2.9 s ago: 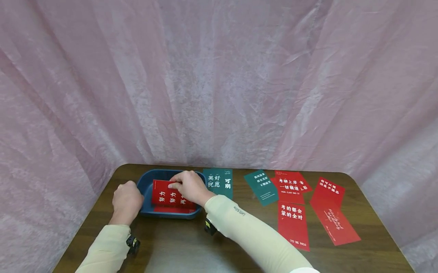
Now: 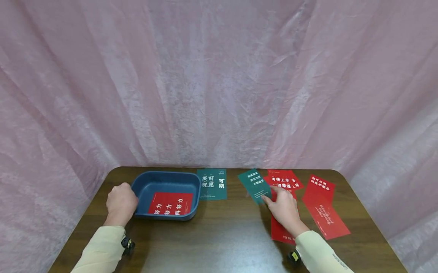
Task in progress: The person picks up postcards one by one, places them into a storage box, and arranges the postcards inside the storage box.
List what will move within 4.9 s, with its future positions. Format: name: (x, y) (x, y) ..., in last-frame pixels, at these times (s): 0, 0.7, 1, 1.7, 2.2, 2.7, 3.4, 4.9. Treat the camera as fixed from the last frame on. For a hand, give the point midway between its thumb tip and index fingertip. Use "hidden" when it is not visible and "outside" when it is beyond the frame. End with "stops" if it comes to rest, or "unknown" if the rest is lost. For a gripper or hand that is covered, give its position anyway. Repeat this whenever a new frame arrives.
red postcard reading 考的都会蒙的全对: (282, 225) (286, 220) (284, 222) (273, 222) (271, 223) (271, 223) (267, 220) (255, 211)
right hand: (263, 190) (286, 217) (284, 221) (272, 220) (271, 220) (271, 220) (265, 215) (256, 200)

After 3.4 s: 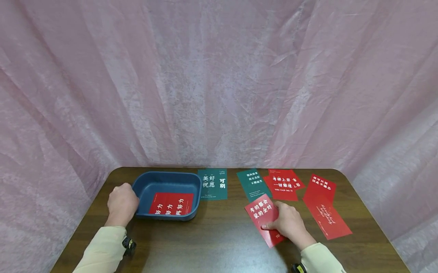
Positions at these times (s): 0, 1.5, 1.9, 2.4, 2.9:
red postcard reading 考的都会蒙的全对: (268, 220) (256, 211) (249, 200) (229, 181) (209, 175)
right hand: (266, 215) (257, 200) (251, 188) (232, 170) (211, 165)

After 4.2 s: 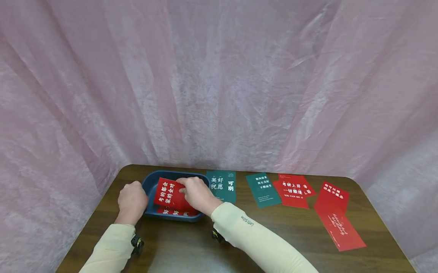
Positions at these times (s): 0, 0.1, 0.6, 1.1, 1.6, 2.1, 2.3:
red postcard reading 考的都会蒙的全对: (175, 196) (175, 198) (177, 202) stops

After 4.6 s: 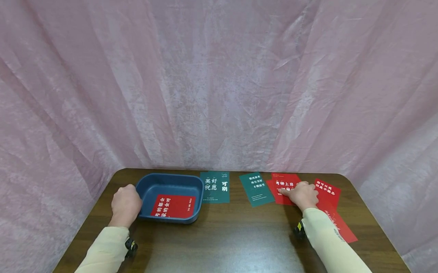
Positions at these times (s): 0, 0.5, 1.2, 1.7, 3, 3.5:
red postcard reading 考研上岸一切顺遂: (285, 188) (285, 189) (286, 189) (286, 186) (279, 175) (257, 166)
right hand: (290, 190) (288, 192) (288, 192) (288, 192) (285, 169) (262, 159)

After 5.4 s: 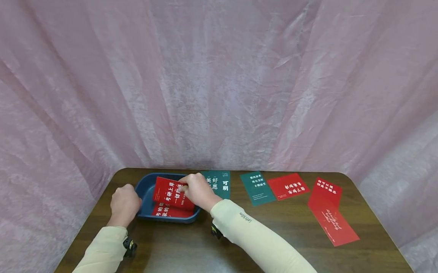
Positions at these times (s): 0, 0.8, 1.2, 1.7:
red postcard reading 考研上岸一切顺遂: (174, 194) (170, 205) stops
right hand: (176, 185) (170, 198) (171, 200) (172, 194)

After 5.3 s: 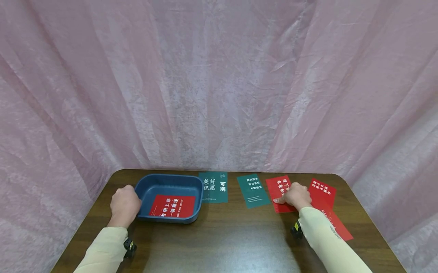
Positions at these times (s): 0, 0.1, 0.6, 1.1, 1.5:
red postcard reading 当下如水未来如诗: (282, 194) (282, 194) (278, 191) (278, 184) (270, 178)
right hand: (282, 196) (282, 196) (280, 187) (283, 175) (273, 171)

